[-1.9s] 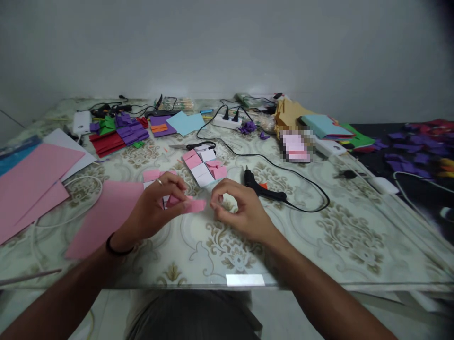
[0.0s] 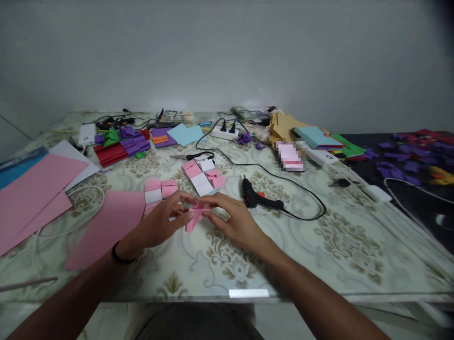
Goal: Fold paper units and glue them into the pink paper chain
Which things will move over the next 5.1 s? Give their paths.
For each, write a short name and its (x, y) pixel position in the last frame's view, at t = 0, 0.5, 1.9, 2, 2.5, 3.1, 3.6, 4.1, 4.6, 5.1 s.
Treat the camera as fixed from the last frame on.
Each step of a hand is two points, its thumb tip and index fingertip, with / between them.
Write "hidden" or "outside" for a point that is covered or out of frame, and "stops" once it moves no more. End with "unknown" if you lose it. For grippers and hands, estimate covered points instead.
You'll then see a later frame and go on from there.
small pink folded paper unit: (196, 215) (194, 218) (199, 209) (200, 213) (193, 216) (202, 213) (204, 211) (204, 209) (202, 208) (200, 207)
left hand: (194, 214)/(195, 205) (193, 223)/(196, 209) (186, 210)/(191, 214) (186, 210)/(193, 214) (180, 208)/(190, 209) (189, 214)/(199, 215) (194, 218)/(193, 219) (191, 214)/(188, 214) (189, 212)/(187, 213) (195, 222)/(193, 210)
right hand: (205, 212)/(196, 202) (206, 209)/(196, 205) (203, 211)/(199, 197) (201, 220)/(198, 198) (202, 218)/(197, 215) (204, 220)/(199, 213) (206, 218)/(203, 217) (206, 212)/(208, 214) stops

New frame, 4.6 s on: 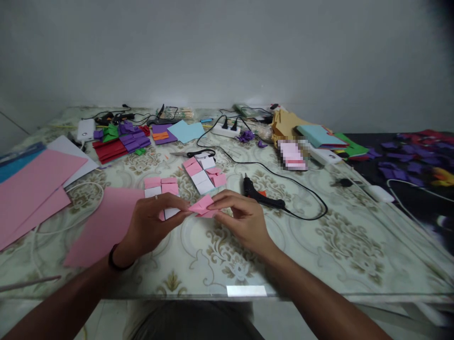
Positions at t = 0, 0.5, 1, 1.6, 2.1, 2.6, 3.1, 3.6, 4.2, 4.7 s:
small pink folded paper unit: (202, 207) (200, 206) (199, 220) (200, 226) (198, 222) (201, 219) (204, 213) (202, 214) (205, 217) (204, 218)
left hand: (189, 211)/(187, 211) (195, 221)/(193, 209) (191, 221)/(198, 222) (194, 225)/(196, 228) (194, 221)/(200, 218) (197, 218)/(196, 221) (196, 215)/(192, 231) (194, 216)/(193, 218) (191, 218)/(191, 222) (198, 222)/(196, 220)
right hand: (209, 211)/(208, 212) (206, 212)/(208, 214) (209, 220)/(206, 221) (209, 224)/(205, 224) (203, 224)/(202, 223) (201, 219)/(201, 217) (201, 212)/(203, 219) (203, 215)/(199, 209) (203, 216)/(205, 220) (201, 218)/(210, 215)

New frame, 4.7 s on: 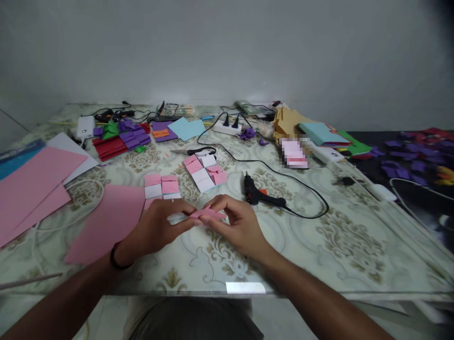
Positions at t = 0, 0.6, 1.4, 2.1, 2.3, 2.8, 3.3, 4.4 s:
left hand: (198, 220)/(196, 217) (195, 213)/(193, 220) (191, 210)/(186, 220) (197, 236)/(208, 203) (194, 234)/(208, 219) (191, 219)/(197, 222) (183, 209)/(190, 209) (190, 213)/(193, 215)
right hand: (201, 215)/(210, 213) (202, 215)/(201, 218) (207, 210)/(205, 207) (210, 215)/(207, 219) (211, 216)/(210, 222) (215, 209)/(206, 212) (206, 222)/(203, 218) (208, 211)/(200, 206)

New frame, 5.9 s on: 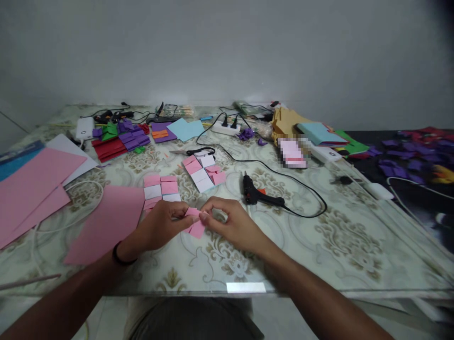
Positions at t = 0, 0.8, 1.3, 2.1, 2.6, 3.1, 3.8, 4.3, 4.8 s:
small pink folded paper unit: (195, 222) (188, 217) (195, 203) (196, 201) (196, 210) (199, 221) (194, 216) stops
left hand: (197, 216)/(176, 224) (183, 199)/(170, 213) (197, 208)/(194, 213) (190, 204)/(191, 213) (189, 214)/(198, 208) (187, 216)/(200, 210) (192, 209)/(188, 195) (189, 211)/(191, 201) (195, 216)/(197, 206)
right hand: (199, 214)/(202, 221) (190, 236)/(189, 204) (204, 207)/(202, 208) (208, 203)/(212, 202) (214, 207)/(206, 194) (201, 214)/(206, 211) (205, 227)/(192, 209) (207, 220)/(194, 215) (203, 215)/(197, 212)

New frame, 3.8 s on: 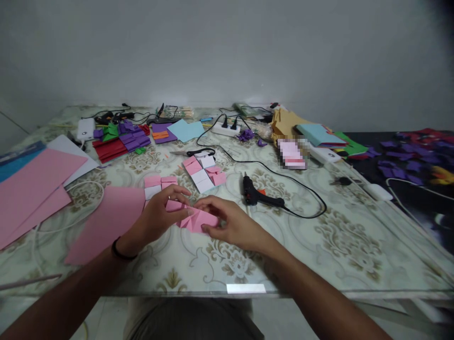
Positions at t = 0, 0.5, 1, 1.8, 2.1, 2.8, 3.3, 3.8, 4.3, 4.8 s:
small pink folded paper unit: (194, 217) (194, 217) (196, 219) (184, 209) (179, 206) (171, 183) (220, 100) (205, 133) (211, 150) (227, 148)
left hand: (192, 209)/(188, 196) (189, 212)/(191, 202) (195, 216)/(197, 207) (189, 201)/(189, 200) (184, 199)/(184, 195) (172, 178)/(165, 167) (216, 102)/(176, 63) (183, 142)/(185, 104) (174, 147)/(179, 84) unknown
right hand: (205, 227)/(192, 210) (207, 221)/(195, 216) (203, 216)/(197, 213) (207, 211)/(185, 203) (192, 208)/(184, 204) (181, 179)/(178, 182) unknown

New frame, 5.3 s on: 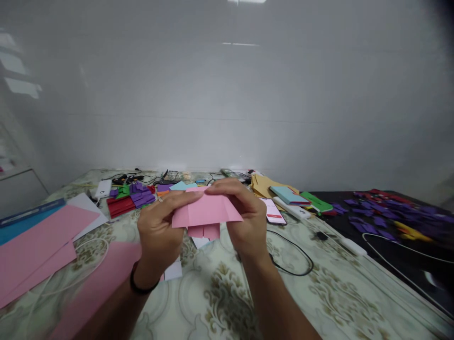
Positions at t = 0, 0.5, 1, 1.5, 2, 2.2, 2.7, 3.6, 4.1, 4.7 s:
small pink folded paper unit: (206, 211) (201, 210) (195, 211) (195, 210) (198, 211) (198, 212) (201, 212) (196, 222) (192, 226) (200, 204)
left hand: (179, 211)/(201, 196) (192, 207)/(201, 190) (194, 198)/(195, 198) (191, 195)/(194, 196) (188, 192)/(192, 193) (189, 195)/(189, 196) (196, 205)/(194, 201) (198, 205)/(199, 204) (195, 201)/(197, 206) (202, 203)/(196, 190)
right hand: (214, 201)/(207, 195) (220, 199)/(208, 192) (210, 202)/(207, 192) (208, 202)/(207, 205) (206, 199)/(209, 209) (206, 198)/(210, 209) (202, 203)/(206, 212) (200, 201)/(200, 204) (199, 205)/(202, 211) (209, 195)/(213, 200)

